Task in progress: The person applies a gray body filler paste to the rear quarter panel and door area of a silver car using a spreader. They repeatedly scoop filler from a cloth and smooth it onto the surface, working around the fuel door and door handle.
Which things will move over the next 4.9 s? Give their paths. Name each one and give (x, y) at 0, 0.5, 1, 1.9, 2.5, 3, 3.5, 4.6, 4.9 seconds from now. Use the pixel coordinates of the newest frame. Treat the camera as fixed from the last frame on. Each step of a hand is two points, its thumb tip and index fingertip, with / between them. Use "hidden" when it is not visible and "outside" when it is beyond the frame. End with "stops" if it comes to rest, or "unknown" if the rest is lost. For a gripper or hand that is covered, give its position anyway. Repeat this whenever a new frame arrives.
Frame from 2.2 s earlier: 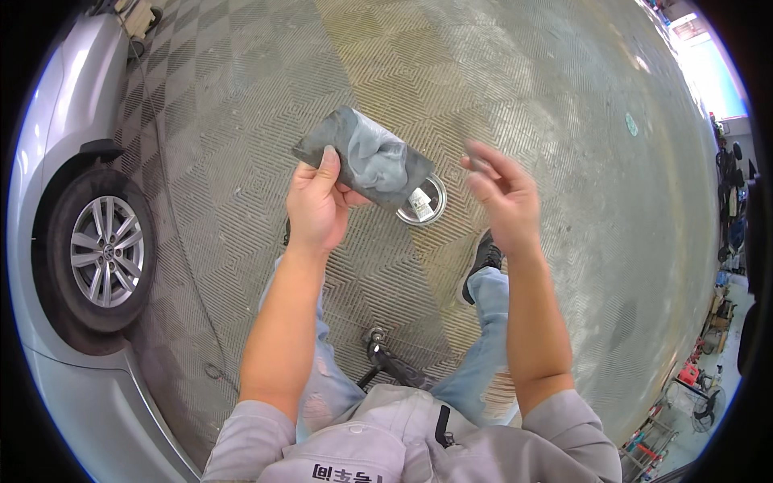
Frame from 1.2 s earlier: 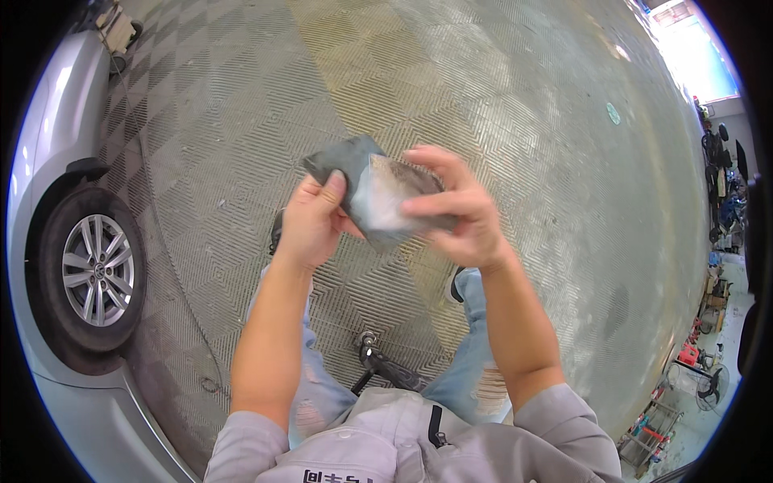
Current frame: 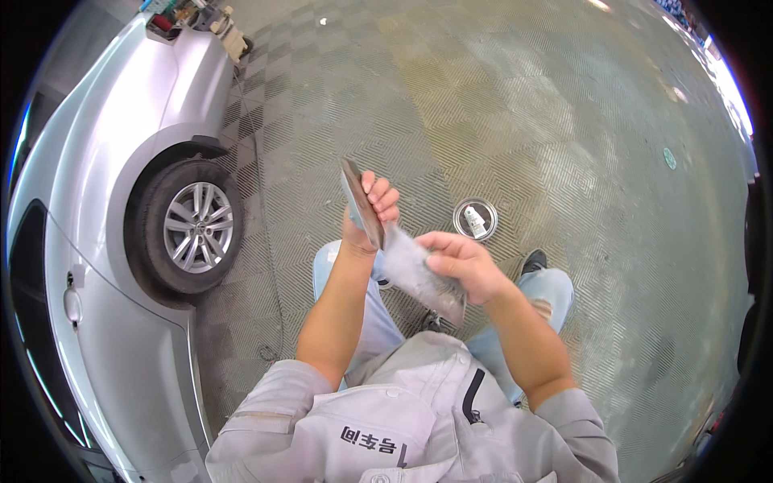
metal scraper plate loaded with gray filler: (361, 203) (325, 260) (265, 274) (307, 262) (274, 197) (216, 189) (191, 172) (179, 125) (191, 105)
thin metal filler spreader: (422, 275) (381, 211) (360, 228) (351, 213) (358, 184) (219, 164) (193, 130) (207, 97) (212, 76)
left hand: (360, 184)/(367, 189) (286, 255)/(299, 236) (240, 283)/(242, 269) (283, 267)/(285, 253) (260, 207)/(263, 196) (206, 203)/(203, 198) (180, 188)/(183, 185) (168, 133)/(171, 129) (180, 112)/(181, 112)
right hand: (431, 262)/(413, 249) (401, 202)/(395, 183) (387, 221)/(366, 207) (374, 204)/(366, 191) (343, 175)/(340, 175) (232, 166)/(219, 166) (211, 138)/(195, 118) (210, 90)/(208, 94) (219, 68)/(217, 71)

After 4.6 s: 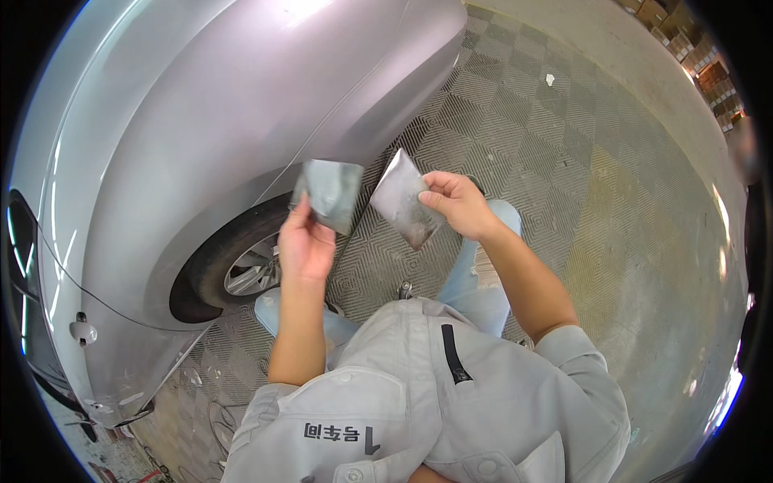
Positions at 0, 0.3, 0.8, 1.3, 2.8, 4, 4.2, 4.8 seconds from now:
metal scraper plate loaded with gray filler: (329, 194) (371, 180) (373, 176) (391, 116) (286, 6) (292, 8) (291, 7) outside
thin metal filler spreader: (407, 199) (435, 152) (499, 115) (523, 94) outside outside outside hidden
left hand: (303, 197)/(311, 185) (344, 182)/(345, 170) (346, 185)/(346, 176) (371, 122)/(366, 114) (257, 10)/outside (261, 16)/(256, 1) (260, 14)/(256, 3) outside
right hand: (420, 196)/(411, 192) (457, 156)/(449, 149) (513, 106)/(510, 101) (533, 88)/(527, 82) outside outside outside outside

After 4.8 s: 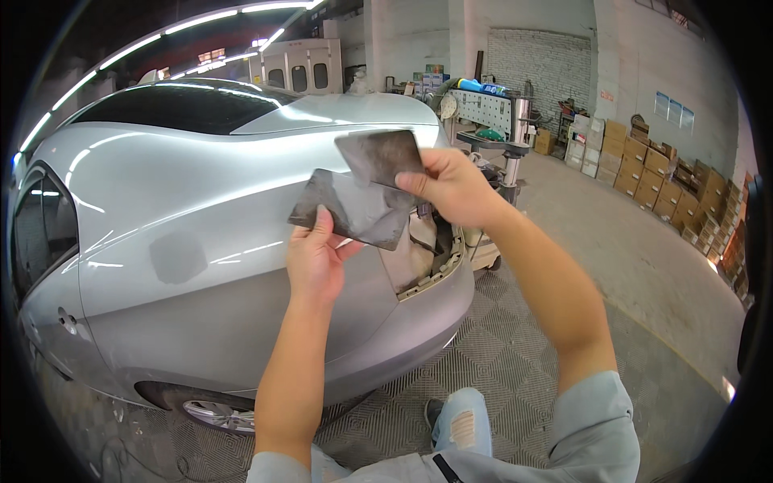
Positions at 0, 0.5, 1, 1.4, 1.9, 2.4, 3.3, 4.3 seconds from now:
metal scraper plate loaded with gray filler: (351, 209) (289, 233) (296, 238) (296, 239) (296, 237) (296, 235) (368, 286) (305, 314)
thin metal filler spreader: (380, 157) (376, 121) (365, 126) (364, 129) (364, 133) (375, 158) (433, 282) (419, 292)
left hand: (317, 207)/(328, 196) (259, 235)/(267, 223) (265, 238)/(273, 226) (265, 240)/(275, 228) (265, 238)/(274, 227) (265, 237)/(274, 226) (343, 285)/(346, 270) (274, 321)/(280, 307)
right hand: (401, 180)/(388, 172) (395, 121)/(384, 118) (385, 127)/(366, 123) (391, 129)/(361, 125) (398, 131)/(357, 124) (406, 153)/(371, 151) (447, 292)/(437, 276) (447, 297)/(428, 284)

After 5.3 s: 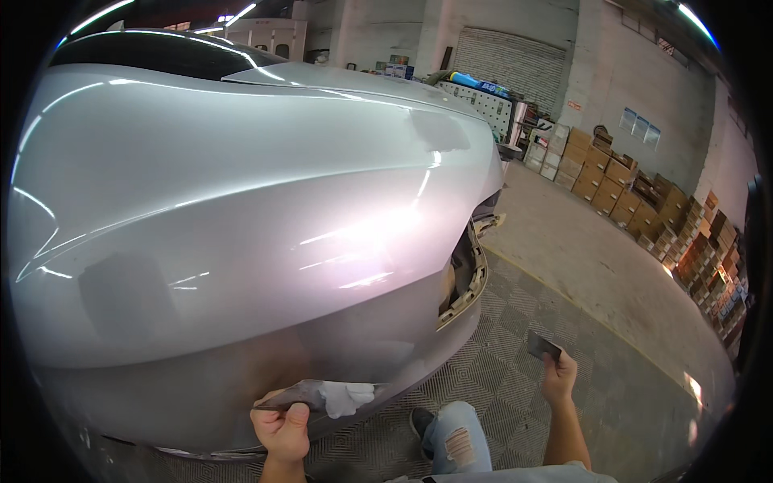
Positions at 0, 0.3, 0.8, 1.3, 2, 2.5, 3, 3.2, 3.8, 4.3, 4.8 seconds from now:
metal scraper plate loaded with gray filler: (316, 397) (326, 387) (287, 424) (373, 343) (267, 277) (269, 304) (273, 310) (270, 311) (402, 227) (300, 244) (302, 250)
thin metal filler spreader: (543, 347) (544, 355) (542, 398) (464, 389) (469, 157) (421, 118) (450, 150) (425, 117) (531, 138) (477, 121) (418, 111)
left hand: (302, 407)/(302, 396) (301, 394)/(303, 385) (251, 430)/(252, 409) (340, 357)/(347, 337) (223, 302)/(215, 263) (222, 330)/(216, 292) (221, 332)/(218, 298) (218, 330)/(215, 299) (354, 229)/(361, 201) (242, 248)/(255, 212) (240, 260)/(251, 227)
right hand: (546, 354)/(544, 347) (543, 364)/(542, 354) (535, 399)/(535, 388) (483, 408)/(465, 398) (499, 176)/(480, 161) (461, 122)/(439, 112) (486, 161)/(461, 141) (468, 135)/(441, 117) (536, 156)/(521, 136) (504, 134)/(486, 121) (451, 117)/(427, 107)

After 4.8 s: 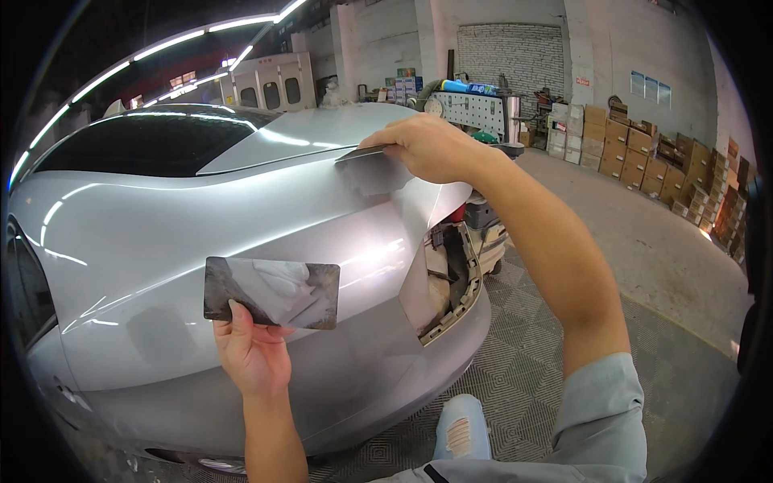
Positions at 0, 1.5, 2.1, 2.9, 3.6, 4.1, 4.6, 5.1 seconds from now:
metal scraper plate loaded with gray filler: (272, 292) (271, 293) (377, 322) (256, 311) (256, 310) (372, 352) (251, 421) (228, 415)
thin metal filler spreader: (364, 153) (385, 200) (461, 268) (364, 154) (384, 206) (460, 302) (509, 344) (408, 402)
left hand: (229, 303)/(235, 280) (228, 306)/(232, 281) (340, 323)/(343, 303) (216, 322)/(222, 302) (219, 324)/(223, 302) (332, 353)/(334, 333) (222, 424)/(222, 408) (205, 418)/(208, 401)
right hand: (394, 151)/(373, 147) (429, 190)/(385, 193) (470, 284)/(458, 259) (402, 151)/(371, 147) (425, 201)/(394, 197) (463, 316)/(449, 291) (509, 351)/(507, 337) (411, 412)/(406, 400)

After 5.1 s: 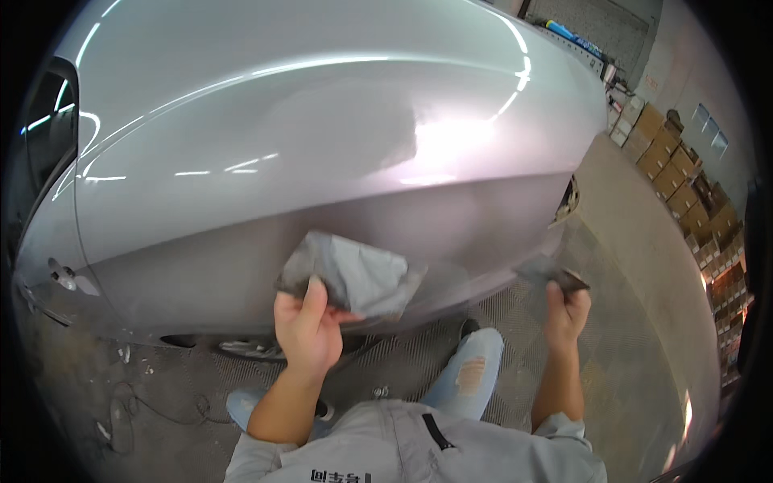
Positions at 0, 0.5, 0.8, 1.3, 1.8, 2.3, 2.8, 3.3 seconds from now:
metal scraper plate loaded with gray filler: (350, 275) (308, 280) (295, 267) (189, 263) (260, 340) (273, 343) (276, 344) (285, 279)
thin metal filler spreader: (551, 274) (412, 308) (407, 315) (392, 188) (347, 142) (380, 163) (393, 179) (374, 270)
left hand: (312, 281)/(316, 256) (269, 265)/(287, 246) (274, 265)/(289, 248) (150, 279)/(154, 249) (233, 333)/(239, 318) (246, 334)/(253, 320) (248, 333)/(255, 315) (238, 275)/(246, 251)
right hand: (549, 284)/(550, 271) (451, 319)/(406, 316) (445, 329)/(398, 328) (455, 225)/(423, 210) (373, 167)/(342, 147) (408, 180)/(371, 153) (414, 194)/(384, 165) (393, 300)/(372, 276)

